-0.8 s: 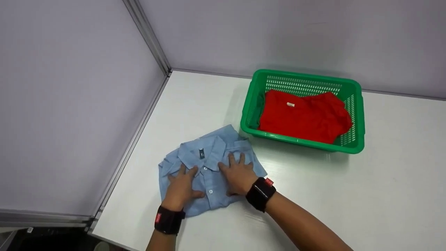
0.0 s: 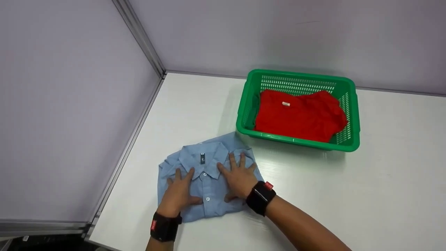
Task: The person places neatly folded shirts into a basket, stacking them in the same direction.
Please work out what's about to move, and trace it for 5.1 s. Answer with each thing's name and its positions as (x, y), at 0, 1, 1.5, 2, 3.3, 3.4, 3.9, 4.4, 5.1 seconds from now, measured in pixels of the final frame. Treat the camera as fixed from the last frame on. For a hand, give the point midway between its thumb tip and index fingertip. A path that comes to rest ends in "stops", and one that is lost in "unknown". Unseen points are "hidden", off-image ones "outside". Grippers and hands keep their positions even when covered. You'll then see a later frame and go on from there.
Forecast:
folded light blue collared shirt: (207, 181) (215, 184) (228, 187) (241, 190) (275, 192) (277, 193) (283, 194) stops
left hand: (199, 183) (207, 187) (219, 188) (231, 189) (264, 190) (266, 190) (272, 190) (246, 168) (231, 161)
right hand: (222, 180) (229, 187) (243, 192) (256, 195) (288, 201) (290, 201) (296, 202) (330, 184) (347, 186)

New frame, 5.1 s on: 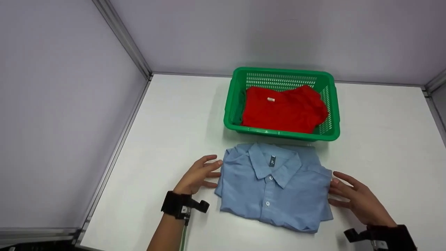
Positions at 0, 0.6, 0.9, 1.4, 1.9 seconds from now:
folded light blue collared shirt: (272, 186) (273, 188) (272, 190) (272, 193) (272, 196)
left hand: (220, 158) (232, 161) (234, 161) (238, 164) (240, 169)
right hand: (331, 174) (321, 171) (315, 171) (305, 178) (306, 179)

